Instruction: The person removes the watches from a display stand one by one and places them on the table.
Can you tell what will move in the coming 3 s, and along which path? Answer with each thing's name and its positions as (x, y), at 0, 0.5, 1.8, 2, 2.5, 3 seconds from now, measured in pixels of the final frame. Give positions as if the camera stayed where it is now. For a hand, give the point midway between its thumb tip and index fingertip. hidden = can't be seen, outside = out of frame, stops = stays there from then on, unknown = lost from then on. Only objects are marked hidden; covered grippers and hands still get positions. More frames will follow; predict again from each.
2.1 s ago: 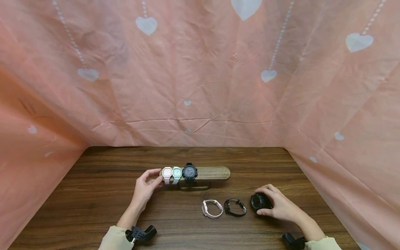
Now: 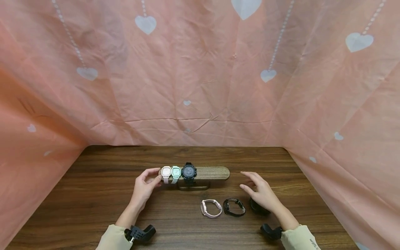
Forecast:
right hand: (244, 180) (237, 173) (230, 173) stops

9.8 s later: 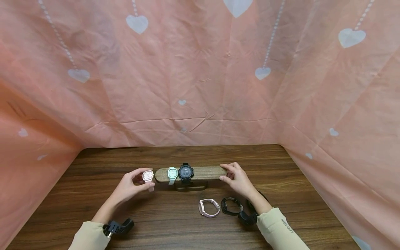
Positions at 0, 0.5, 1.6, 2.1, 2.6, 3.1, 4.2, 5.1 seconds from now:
pale pink square-faced watch: (148, 176) (146, 180) (148, 190) (153, 193) (158, 194) (164, 196) (179, 201) (185, 205)
left hand: (156, 177) (154, 181) (157, 192) (162, 195) (166, 196) (172, 197) (187, 203) (194, 207)

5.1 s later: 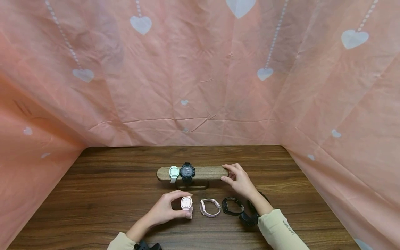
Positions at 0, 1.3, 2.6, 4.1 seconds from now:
pale pink square-faced watch: (186, 203) (180, 210) (183, 214) (183, 214)
left hand: (195, 206) (185, 211) (183, 207) (172, 182)

